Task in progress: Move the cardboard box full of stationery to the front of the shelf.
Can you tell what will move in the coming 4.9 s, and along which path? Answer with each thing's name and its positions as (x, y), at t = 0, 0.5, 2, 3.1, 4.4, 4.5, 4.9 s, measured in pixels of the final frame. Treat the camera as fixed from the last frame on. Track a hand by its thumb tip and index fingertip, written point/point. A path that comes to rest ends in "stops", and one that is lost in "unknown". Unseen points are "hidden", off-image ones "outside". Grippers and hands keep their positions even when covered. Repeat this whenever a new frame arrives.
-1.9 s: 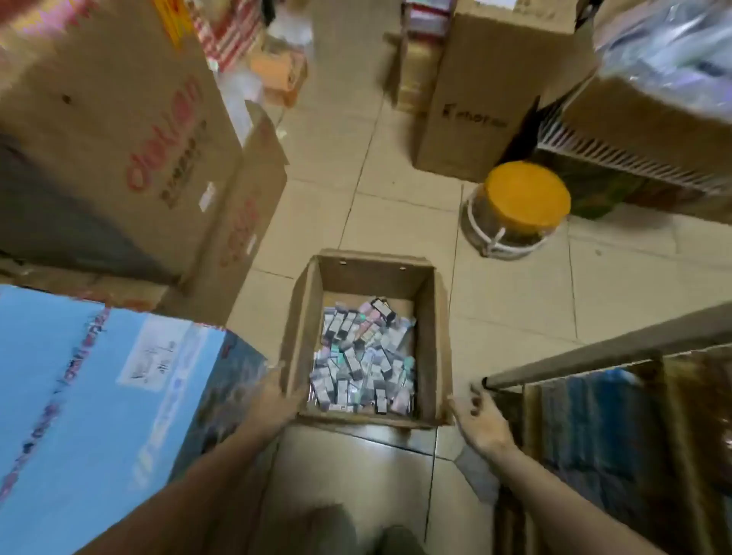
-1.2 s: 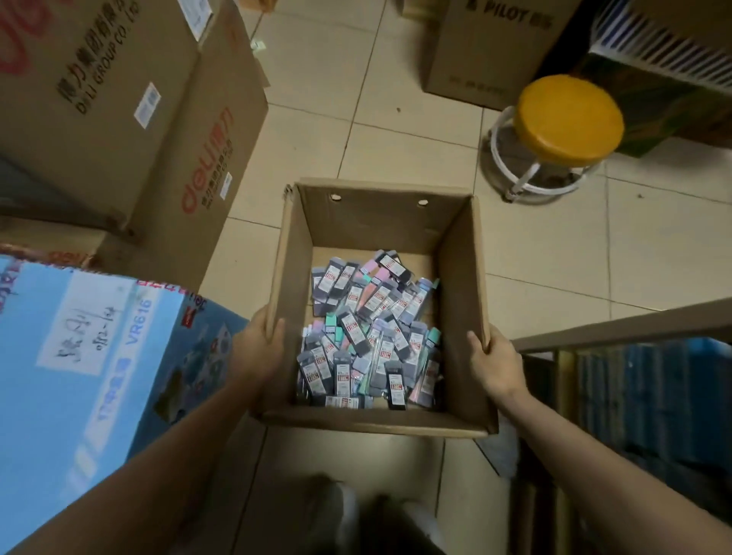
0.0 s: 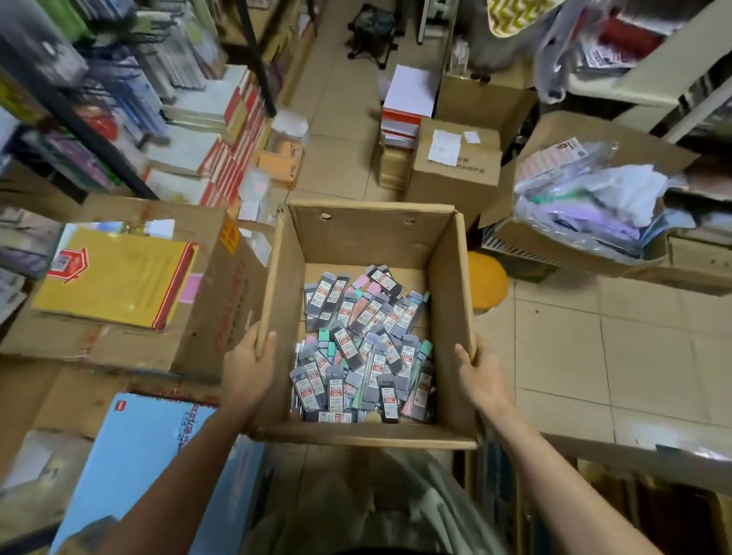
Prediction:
open cardboard box of stationery: (366, 326) (345, 165) outside outside outside outside outside
left hand: (272, 331)/(272, 331) (267, 168)/(268, 179) outside outside outside outside outside
right hand: (458, 345)/(463, 331) (421, 177)/(425, 175) outside outside outside outside outside

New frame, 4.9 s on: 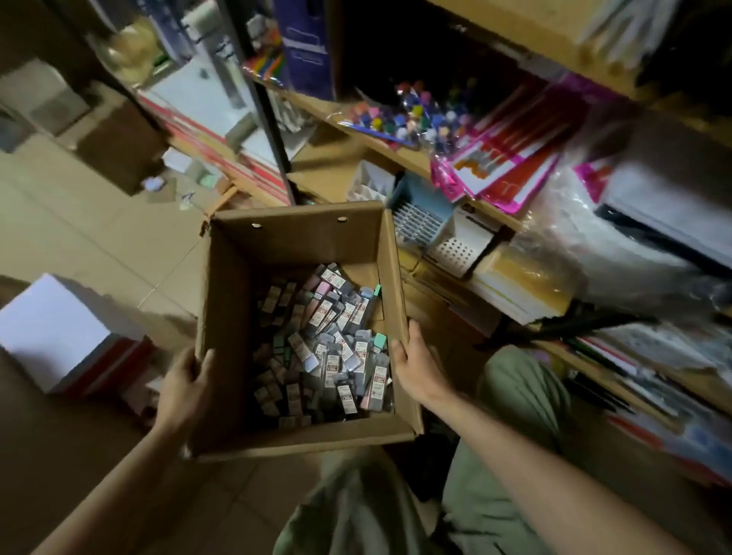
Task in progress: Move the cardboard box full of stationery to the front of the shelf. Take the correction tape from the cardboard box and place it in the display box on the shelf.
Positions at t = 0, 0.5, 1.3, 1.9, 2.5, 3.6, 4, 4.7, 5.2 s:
open cardboard box of stationery: (304, 332) (325, 334) (346, 331) (362, 354) (356, 351) stops
left hand: (213, 351)/(210, 346) (278, 383)/(274, 385) (314, 361)/(311, 359) (331, 379)/(321, 376) (354, 352)/(342, 358) (349, 349)/(346, 348) (353, 349)/(351, 349) stops
right hand: (394, 337)/(400, 320) (378, 306)/(381, 291) (375, 308)/(375, 297) (388, 329)/(391, 314) (368, 341)/(367, 334) (378, 340)/(368, 329) (377, 341)/(362, 329) (376, 351)/(372, 341) (371, 341)/(363, 338)

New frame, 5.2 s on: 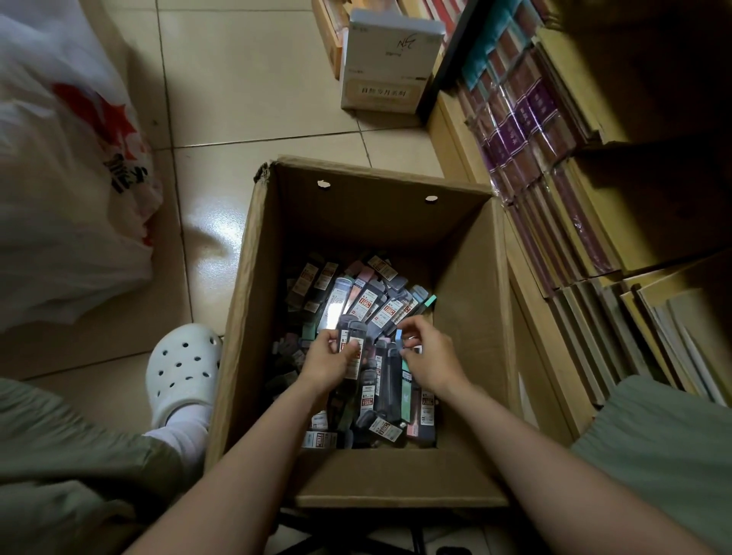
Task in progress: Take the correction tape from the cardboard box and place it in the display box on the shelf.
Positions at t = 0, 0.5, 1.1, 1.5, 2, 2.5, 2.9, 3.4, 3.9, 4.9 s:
green stationery case: (406, 395) (406, 395) (402, 324) (389, 309) (460, 283) hidden hidden hidden hidden outside
blue stationery case: (398, 340) (401, 330) (389, 333) (386, 334) (411, 297) (687, 212) outside outside outside outside
bunch of black labelled cases: (350, 350) (346, 341) (346, 343) (343, 344) (357, 309) (501, 191) (723, 161) outside outside outside
left hand: (354, 340)/(351, 337) (352, 334)/(348, 331) (351, 338)/(347, 337) (347, 336)/(344, 337) (362, 303)/(356, 298) (562, 141)/(575, 149) outside outside outside outside
right hand: (405, 348)/(396, 328) (405, 346)/(411, 318) (399, 345)/(403, 330) (387, 333)/(393, 316) (416, 274)/(424, 274) outside/(693, 132) outside outside unknown

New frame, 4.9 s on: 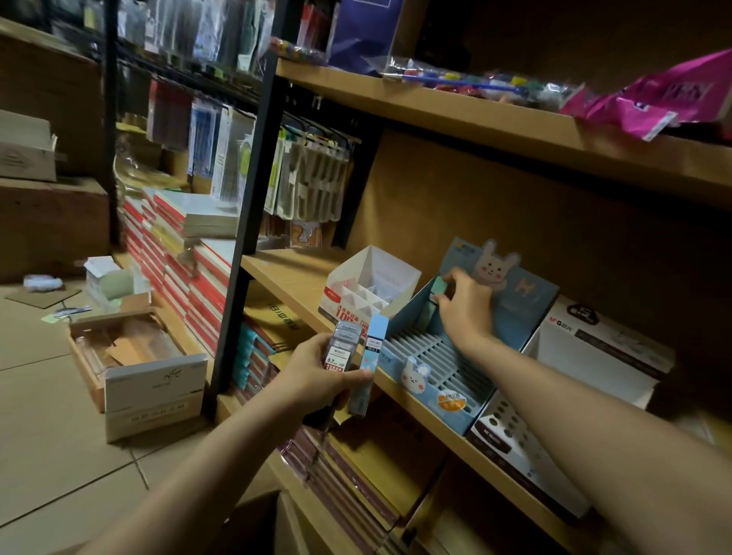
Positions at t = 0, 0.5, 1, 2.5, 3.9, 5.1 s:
blue stationery case: (368, 364) (377, 361) (468, 292) (456, 310) stops
bunch of black labelled cases: (335, 364) (342, 360) (336, 370) (360, 343) (373, 261) (367, 263)
left hand: (372, 368)/(360, 337) (381, 368)/(366, 333) (361, 370)/(361, 349) (360, 350)/(353, 325) (365, 291)/(332, 273) (341, 328)/(322, 294)
right hand: (442, 293)/(442, 280) (414, 300)/(413, 288) (470, 276)/(477, 255) (357, 316)/(357, 301) (375, 237)/(385, 244) (370, 257)/(364, 236)

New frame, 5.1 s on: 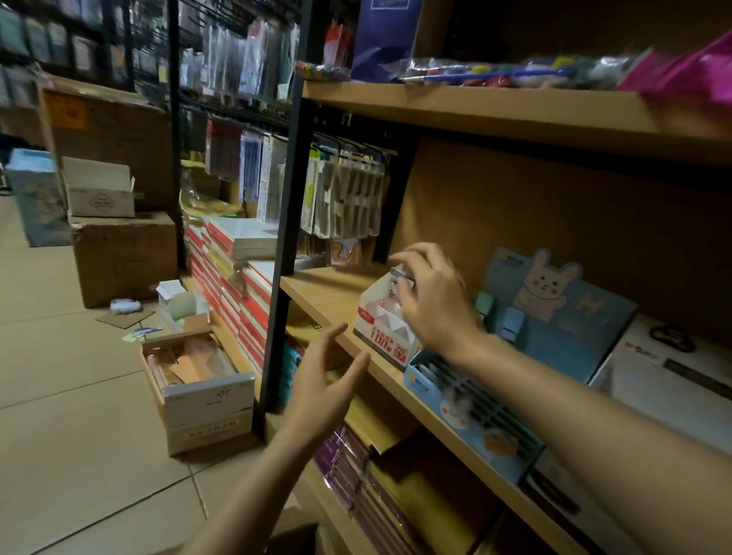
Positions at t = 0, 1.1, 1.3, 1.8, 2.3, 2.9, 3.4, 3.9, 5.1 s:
open cardboard box of stationery: (292, 538) outside outside outside stops
pink stationery case: hidden outside outside outside outside outside outside outside (541, 339)
bunch of black labelled cases: hidden hidden hidden outside outside outside outside outside (395, 394)
left hand: (369, 355)/(350, 317) outside outside outside outside outside outside outside (400, 410)/(397, 376)
right hand: (400, 275)/(393, 253) outside/(328, 545) outside/(318, 536) outside outside outside outside outside (548, 312)/(554, 297)

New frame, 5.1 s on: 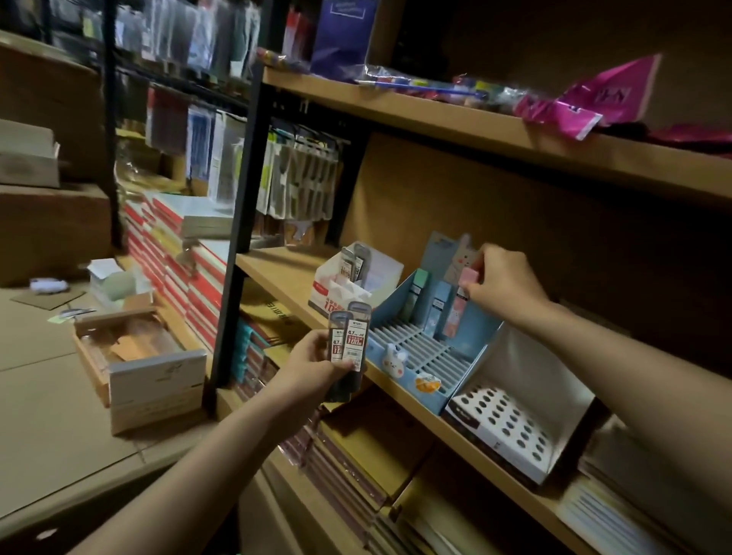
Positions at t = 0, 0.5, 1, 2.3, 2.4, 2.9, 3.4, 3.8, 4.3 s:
pink stationery case: (460, 302) (464, 318) (463, 322) (464, 326) (463, 328) (458, 320) (451, 309) stops
bunch of black labelled cases: (347, 349) (347, 356) (348, 368) (345, 370) (345, 371) (344, 355) (311, 324) (333, 250) (364, 245)
left hand: (351, 361)/(348, 335) (352, 366)/(349, 343) (353, 381)/(349, 353) (348, 385)/(346, 356) (349, 386)/(347, 357) (345, 371)/(346, 343) (307, 343)/(318, 309) (299, 293)/(294, 261) (355, 280)/(326, 261)
right hand: (467, 283)/(472, 271) (471, 297)/(475, 286) (470, 304)/(475, 295) (467, 312)/(459, 296) (468, 312)/(460, 296) (379, 310)/(379, 298) (319, 297)/(315, 293) (341, 242)/(340, 229) (365, 232)/(372, 228)

